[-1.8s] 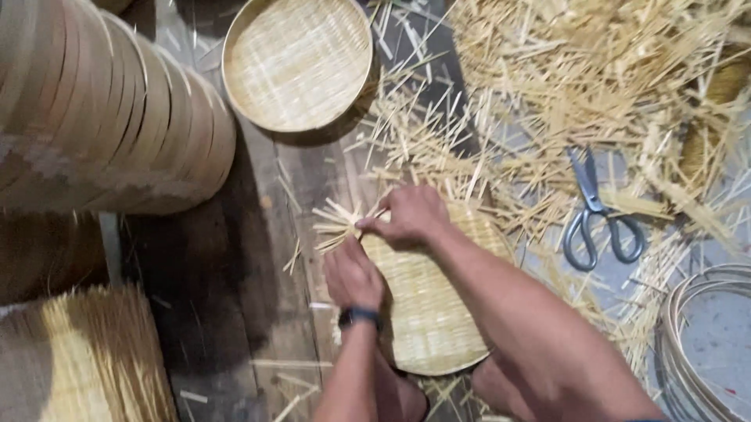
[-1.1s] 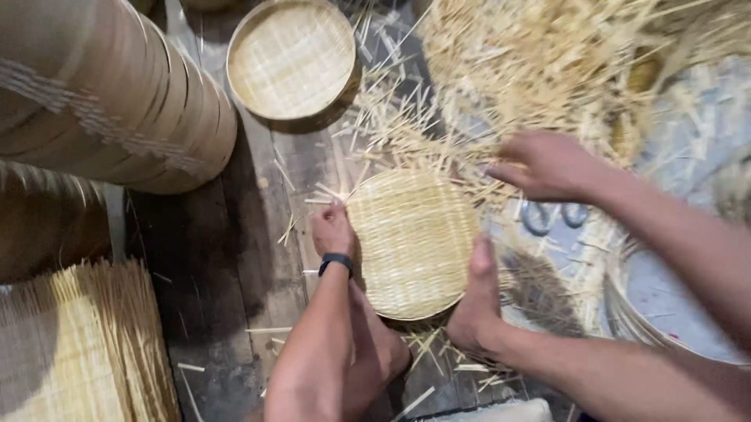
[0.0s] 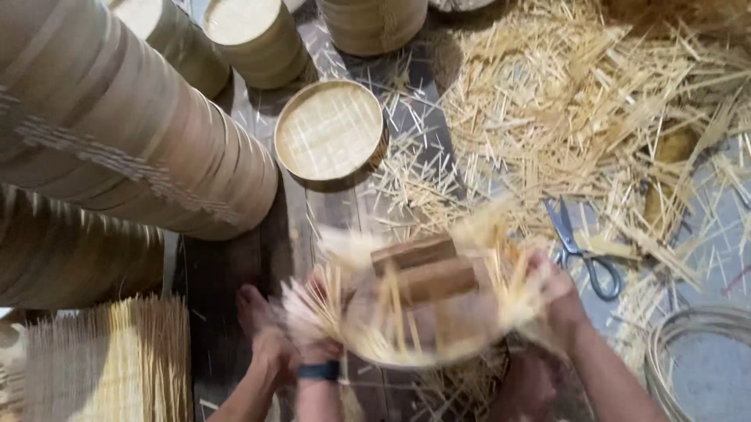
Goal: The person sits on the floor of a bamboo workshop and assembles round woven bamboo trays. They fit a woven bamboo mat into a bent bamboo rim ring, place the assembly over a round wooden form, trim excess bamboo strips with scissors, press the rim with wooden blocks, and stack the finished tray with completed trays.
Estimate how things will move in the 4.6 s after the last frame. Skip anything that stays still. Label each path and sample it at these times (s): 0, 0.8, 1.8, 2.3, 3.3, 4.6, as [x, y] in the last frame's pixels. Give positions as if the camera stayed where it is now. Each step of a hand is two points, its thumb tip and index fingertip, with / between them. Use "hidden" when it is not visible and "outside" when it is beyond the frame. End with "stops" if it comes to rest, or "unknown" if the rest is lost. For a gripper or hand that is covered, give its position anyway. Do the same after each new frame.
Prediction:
blue-grey scissors: [575, 252] [567, 254] [495, 278] [509, 264] [488, 251] [492, 261]
left hand: [263, 287]/[249, 286] [427, 343]/[432, 264] [459, 295]/[405, 267] [457, 317]/[419, 264] [423, 333]/[435, 281] [446, 269]/[389, 295]
right hand: [535, 260]/[517, 254] [556, 285]/[589, 265] [504, 283]/[521, 275] [522, 282]/[532, 275] [494, 262]/[511, 242] [507, 276]/[523, 257]

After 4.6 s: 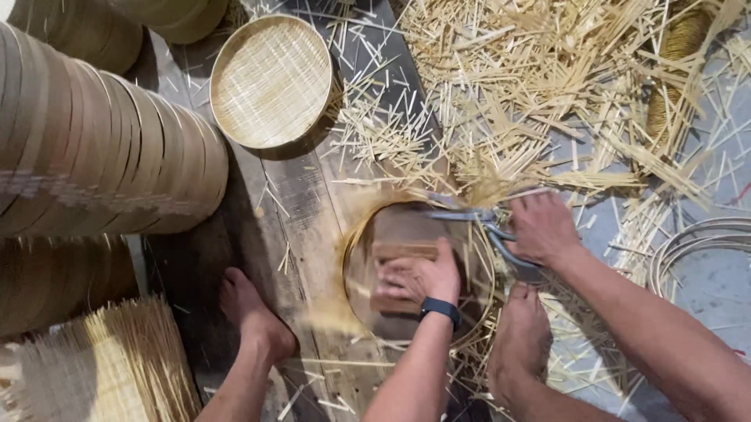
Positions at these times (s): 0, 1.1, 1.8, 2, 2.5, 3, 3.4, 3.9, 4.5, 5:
round woven bamboo tray: [418, 274] [420, 271] [412, 267] [417, 267] [416, 275] [413, 282] [411, 270] [411, 277] [416, 280] [434, 288]
round wooden form with two blocks: [418, 274] [420, 271] [412, 268] [416, 268] [415, 276] [413, 282] [411, 271] [411, 279] [416, 281] [436, 291]
blue-grey scissors: [488, 218] [488, 215] [501, 215] [486, 217] [478, 221] [484, 220] [468, 205] [472, 209] [575, 207] [568, 217]
left hand: [438, 235]/[382, 271] [459, 290]/[408, 248] [427, 312]/[421, 258] [430, 302]/[433, 244] [419, 313]/[443, 265] [405, 323]/[441, 285] [420, 232]/[363, 260] [434, 254]/[370, 254] [350, 225]/[342, 222] [432, 208]/[424, 210]
right hand: [507, 231]/[523, 208] [524, 220]/[526, 210] [529, 226]/[535, 221] [498, 232]/[519, 217] [494, 224]/[508, 204] [508, 227]/[523, 225] [498, 217]/[514, 218] [497, 220]/[496, 204] [583, 239]/[600, 231] [496, 255]/[505, 261]

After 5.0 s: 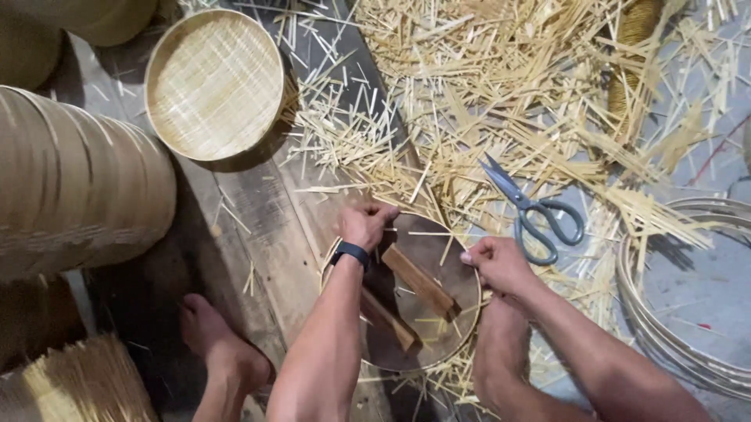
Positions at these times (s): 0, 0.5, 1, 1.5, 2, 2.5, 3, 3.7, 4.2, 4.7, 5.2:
round woven bamboo tray: [402, 290] [399, 282] [398, 291] [398, 279] [393, 260] [340, 228] [391, 213] [295, 252] [378, 244] [356, 201] [201, 87]
round wooden form with two blocks: [405, 290] [398, 281] [400, 286] [402, 271] [394, 253] [362, 236] [393, 225] [394, 257] stops
left hand: [395, 207]/[387, 208] [323, 247]/[318, 264] [325, 268]/[318, 267] [334, 312]/[335, 321] [384, 325]/[383, 318] [322, 308]/[300, 276] [340, 253]/[340, 228] [162, 234]/[195, 248] [288, 199]/[282, 192] [354, 294]/[373, 269] [239, 153]/[249, 133]
right hand: [463, 252]/[471, 257] [466, 271]/[472, 261] [462, 279]/[469, 266] [462, 267]/[469, 265] [462, 274]/[461, 280] [377, 279]/[387, 234] [382, 267]/[382, 242] [442, 309]/[428, 302] [476, 309]/[468, 295] [464, 303]/[459, 295] [489, 315]/[492, 306]

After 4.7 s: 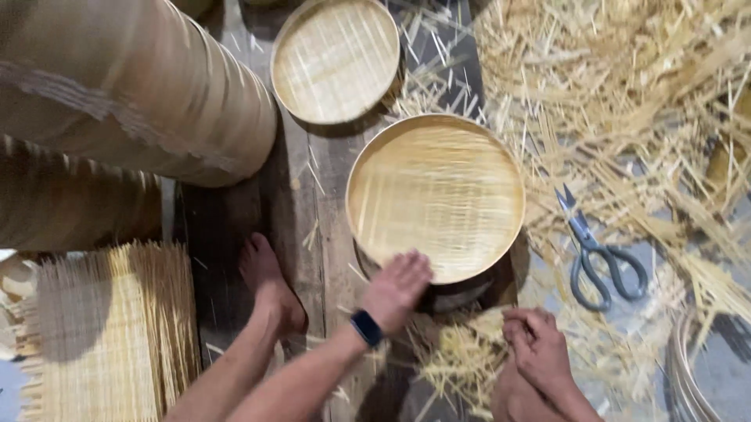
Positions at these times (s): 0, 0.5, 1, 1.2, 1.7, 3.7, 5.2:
round woven bamboo tray: [435, 199] [327, 66] [332, 62] [345, 69] stops
square woven bamboo mat: [108, 338] [108, 338] [108, 338] [108, 338] [114, 333] [442, 246] [435, 243]
left hand: [406, 285]/[431, 267] [340, 130]/[353, 115] [351, 137]/[344, 107] [301, 232]/[302, 192] [255, 238]/[259, 240] [364, 342]/[391, 317] [379, 272]/[354, 227]
right hand: [512, 325]/[508, 316] [517, 354]/[522, 346] [530, 347]/[524, 344] [528, 340]/[523, 332] [521, 322]/[523, 307] [585, 247]/[534, 242] [523, 261]/[531, 260]

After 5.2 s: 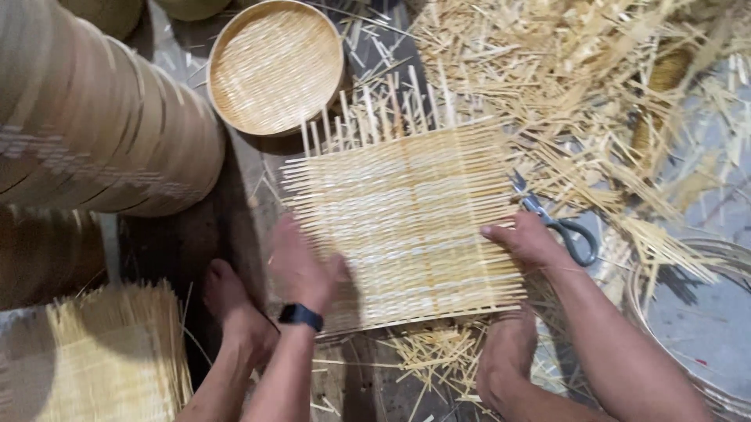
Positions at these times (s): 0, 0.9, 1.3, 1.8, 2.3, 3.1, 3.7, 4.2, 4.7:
square woven bamboo mat: [401, 229] [409, 215] [422, 221] [422, 221] [422, 221] [422, 221] [422, 221] [422, 221] [417, 216]
thin bamboo rim ring: hidden outside outside [483, 247] [437, 224] [420, 217] [419, 218] [425, 220] [419, 227]
left hand: [351, 265]/[319, 224] [401, 310]/[413, 253] [473, 262]/[460, 244] [348, 231]/[374, 244] [319, 242]/[338, 240] [346, 234]/[340, 231] [348, 237]/[343, 233] [351, 236]/[345, 231] [362, 205]/[344, 188]
right hand: [484, 233]/[492, 231] outside outside [627, 172]/[583, 201] [556, 197]/[544, 181] [494, 193]/[497, 181] [491, 193]/[496, 184] [498, 195]/[505, 186] [466, 229]/[472, 191]

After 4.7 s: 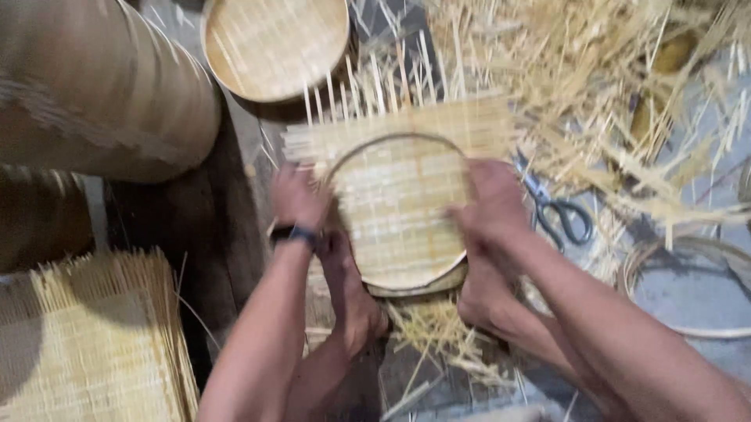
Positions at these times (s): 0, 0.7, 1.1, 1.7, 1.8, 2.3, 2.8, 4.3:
square woven bamboo mat: [399, 202] [415, 186] [415, 191] [425, 187] [421, 195] [410, 201] [379, 200] [402, 243]
thin bamboo rim ring: [399, 213] [413, 199] [414, 204] [424, 195] [420, 203] [409, 209] [378, 200] [399, 244]
left hand: [339, 188]/[320, 168] [378, 117]/[376, 117] [383, 123]/[384, 118] [391, 110]/[382, 131] [387, 113]/[377, 135] [372, 124]/[367, 143] [294, 164]/[294, 177] [312, 223]/[328, 230]
right hand: [448, 218]/[455, 178] [389, 285]/[384, 234] [382, 278]/[379, 241] [421, 115]/[420, 123] [424, 118]/[426, 127] [443, 123]/[447, 153] [515, 138]/[513, 134] [497, 214]/[469, 223]

